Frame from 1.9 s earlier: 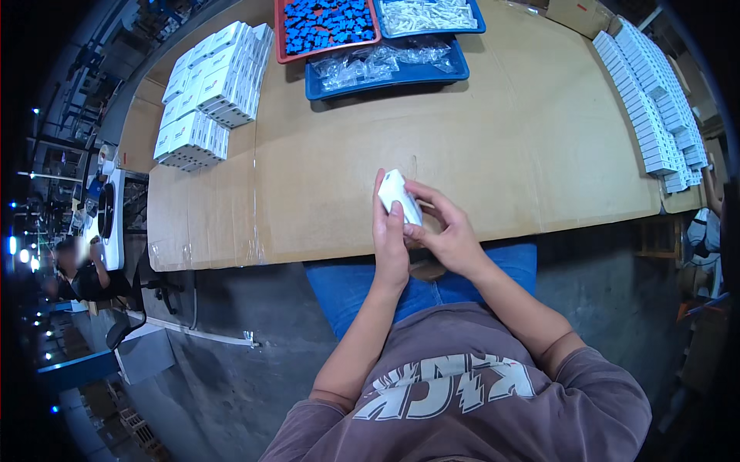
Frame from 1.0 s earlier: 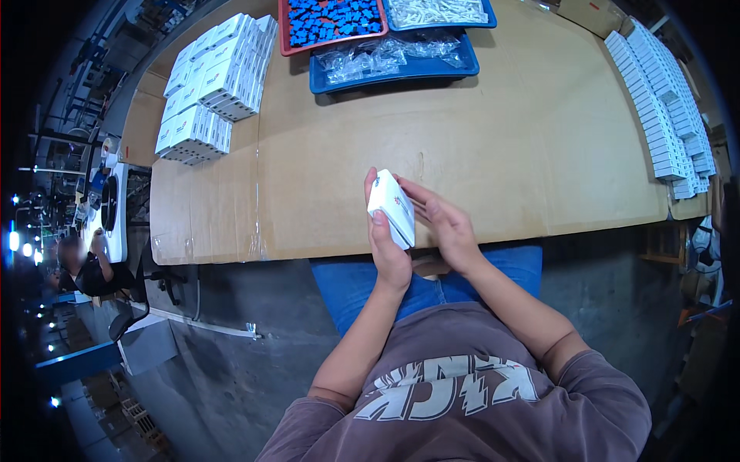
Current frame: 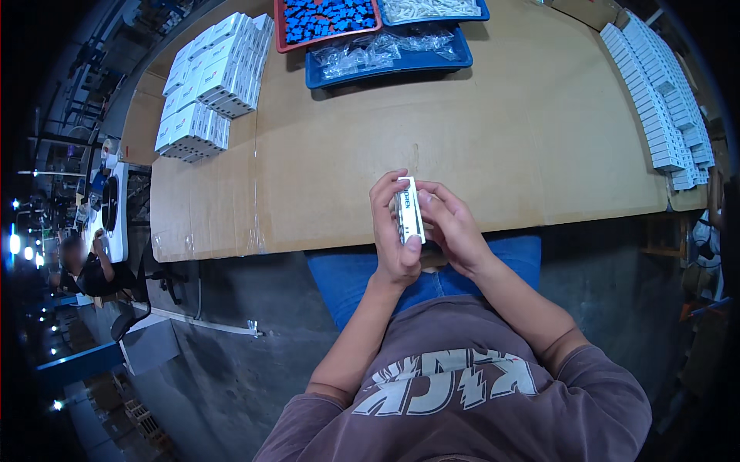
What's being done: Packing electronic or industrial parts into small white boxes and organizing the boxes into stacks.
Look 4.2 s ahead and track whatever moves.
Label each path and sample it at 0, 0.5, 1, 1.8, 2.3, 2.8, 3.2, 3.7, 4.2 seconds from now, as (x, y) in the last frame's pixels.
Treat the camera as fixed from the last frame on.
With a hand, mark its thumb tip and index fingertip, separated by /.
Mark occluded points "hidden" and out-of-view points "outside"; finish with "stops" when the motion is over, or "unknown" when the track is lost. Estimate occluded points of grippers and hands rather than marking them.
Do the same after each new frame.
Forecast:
white square plastic housing base: (406, 211) (397, 223) (400, 230) (415, 213) (424, 220) (396, 206) (393, 198) (392, 202) (389, 211)
white square cover plate: (416, 209) (408, 220) (413, 228) (426, 210) (438, 217) (406, 201) (408, 195) (405, 198) (399, 205)
left hand: (415, 236)/(396, 175) (411, 242)/(386, 186) (396, 251)/(393, 195) (398, 195)/(426, 177) (403, 203)/(437, 195) (386, 196)/(392, 170) (391, 196)/(411, 187) (394, 198)/(417, 199) (385, 206)/(406, 201)
right hand: (422, 194)/(410, 189) (403, 225)/(397, 192) (413, 228)/(401, 201) (421, 253)/(423, 178) (425, 264)/(430, 185) (431, 219)/(419, 175) (420, 223)/(415, 186) (424, 218)/(415, 194) (418, 224)/(411, 199)

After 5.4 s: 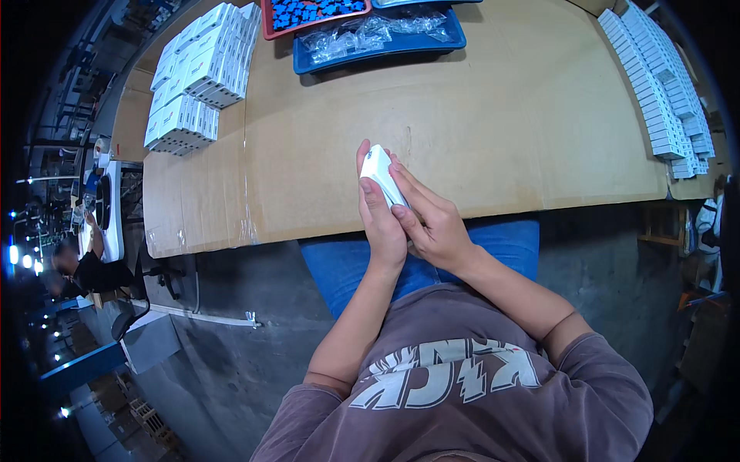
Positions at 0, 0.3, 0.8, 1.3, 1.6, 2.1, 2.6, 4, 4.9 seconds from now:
white square plastic housing base: (379, 179) (385, 184) (384, 190) (377, 192) (391, 200) (400, 192) (391, 207) (408, 204) (383, 180)
white square cover plate: (388, 177) (394, 181) (394, 186) (390, 191) (405, 200) (412, 191) (403, 201) (421, 199) (397, 178)
left hand: (355, 181)/(370, 144) (365, 185)/(378, 148) (365, 184)/(380, 155) (356, 198)/(366, 146) (363, 212)/(387, 150) (416, 204)/(386, 151) (391, 221)/(381, 170) (378, 178)/(419, 170) (373, 174)/(399, 166)
right hand: (392, 212)/(392, 169) (400, 209)/(402, 170) (402, 209)/(403, 176) (416, 175)/(401, 172) (429, 176)/(399, 184) (416, 180)/(404, 172) (400, 210)/(392, 181) (410, 235)/(407, 174) (419, 212)/(408, 166)

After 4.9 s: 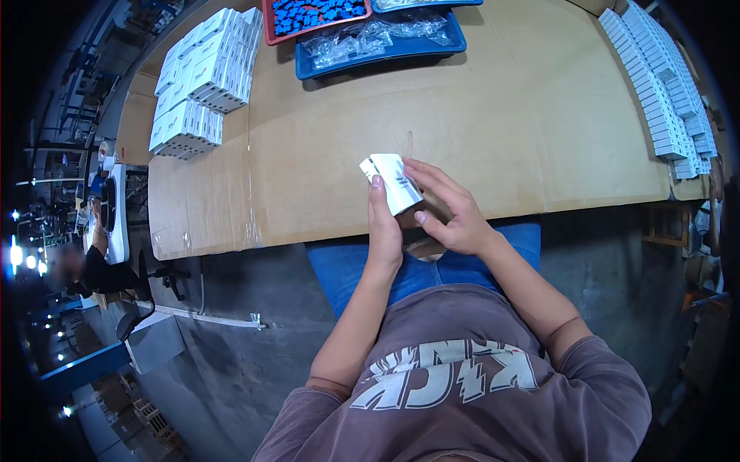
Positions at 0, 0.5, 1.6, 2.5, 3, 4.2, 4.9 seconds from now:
white square plastic housing base: (384, 185) (381, 187) (402, 185) (394, 188) (389, 188) (402, 195) (400, 200)
white square cover plate: (398, 182) (395, 184) (412, 180) (408, 185) (405, 190) (413, 191) (412, 199)
left hand: (374, 179)/(400, 171) (380, 184)/(404, 180) (420, 214)/(374, 151) (381, 189)/(383, 149) (382, 203)/(381, 142) (411, 208)/(394, 158) (402, 221)/(387, 161)
right hand: (420, 216)/(408, 171) (412, 204)/(405, 180) (421, 179)/(407, 174) (410, 214)/(408, 176) (426, 176)/(399, 179) (414, 190)/(393, 182) (415, 194)/(398, 177)

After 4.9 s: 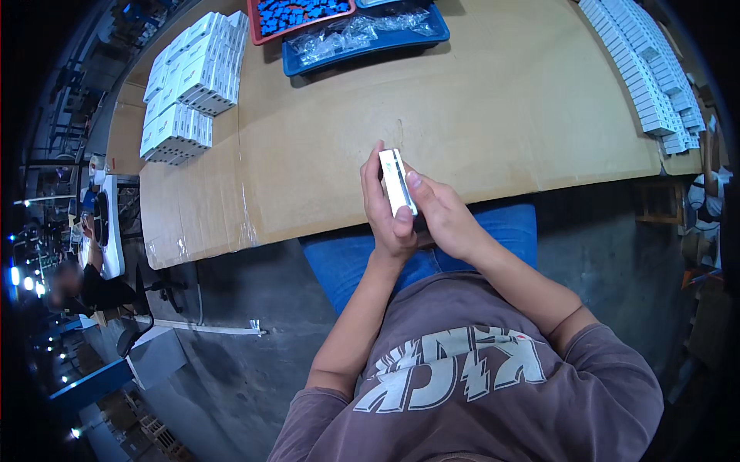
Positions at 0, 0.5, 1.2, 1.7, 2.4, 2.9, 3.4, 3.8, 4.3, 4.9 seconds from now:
white square plastic housing base: (394, 184) (396, 199) (398, 155) (355, 157) (366, 155) (391, 150) (369, 150) (374, 167) (374, 176) (388, 171)
white square cover plate: (406, 181) (411, 192) (406, 144) (369, 153) (378, 149) (399, 144) (381, 147) (392, 163) (391, 174) (397, 167)
left hand: (398, 202)/(378, 147) (357, 169)/(409, 154) (374, 163)/(380, 139) (350, 151)/(379, 144) (362, 152)/(388, 144) (417, 174)/(363, 118) (341, 159)/(353, 116) (338, 176)/(364, 126) (330, 191)/(358, 129) (402, 185)/(361, 135)
right hand: (409, 176)/(390, 162) (408, 230)/(391, 166) (433, 117)/(388, 129) (394, 179)/(376, 152) (403, 164)/(388, 142) (402, 148)/(391, 141) (383, 191)/(382, 142) (394, 192)/(394, 149) (417, 157)/(396, 164) (406, 168)/(400, 153)

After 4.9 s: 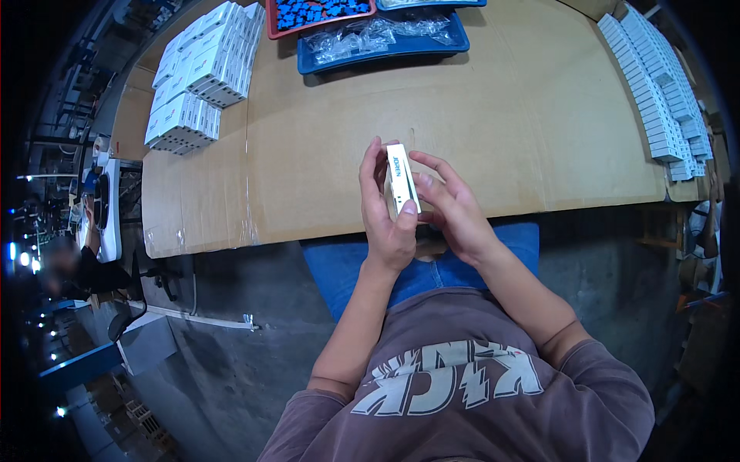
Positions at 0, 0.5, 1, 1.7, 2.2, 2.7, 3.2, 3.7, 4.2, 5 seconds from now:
white square plastic housing base: (399, 180) (394, 181) (390, 170) (357, 156) (384, 157) (392, 133) (370, 149) (373, 110) stops
white square cover plate: (408, 177) (403, 179) (404, 168) (372, 150) (404, 157) (444, 87) (450, 185) (429, 126) stops
small clear plastic parts bag: hidden hidden hidden hidden hidden hidden hidden hidden (442, 31) (409, 99)
left hand: (413, 197)/(374, 141) (415, 211)/(381, 143) (390, 195)/(383, 140) (317, 164)/(340, 119) (356, 130)/(397, 120) (358, 120)/(383, 104) (366, 195)/(371, 168) (395, 156)/(391, 128) (407, 160)/(380, 123) (390, 86)/(402, 89)
right hand: (418, 178)/(411, 161) (397, 184)/(397, 161) (406, 176)/(394, 148) (395, 200)/(390, 132) (391, 200)/(372, 118) (437, 76)/(431, 52) (450, 215)/(454, 194) (423, 119)/(424, 103) (424, 61)/(454, 48) (419, 79)/(417, 73)

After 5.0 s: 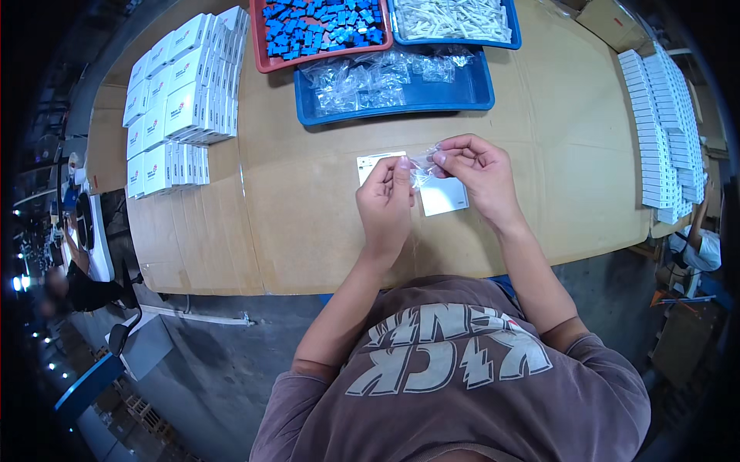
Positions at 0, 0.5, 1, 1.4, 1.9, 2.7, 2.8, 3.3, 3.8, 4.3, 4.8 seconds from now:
small clear plastic parts bag: (423, 165) (414, 159) (423, 155) (421, 157) (416, 156) (409, 180) (409, 181) (410, 186) (410, 187) (413, 194) (408, 184)
left hand: (409, 165)/(419, 162) (392, 164)/(407, 166) (404, 168)/(413, 167) (406, 173)/(413, 174) (403, 173)/(408, 175) (400, 176)/(405, 173) (401, 178)/(406, 177) (407, 182)/(410, 177) (404, 187)/(400, 196) (402, 193)/(395, 199) (432, 208)/(414, 165)
right hand: (440, 157)/(438, 145) (432, 135)/(426, 133) (434, 138)/(427, 134) (431, 137)/(431, 142) (463, 126)/(464, 122) (415, 185)/(407, 170) (416, 184)/(408, 170) (420, 192)/(410, 174) (424, 181)/(416, 176) (428, 198)/(422, 193) (425, 193)/(415, 189)

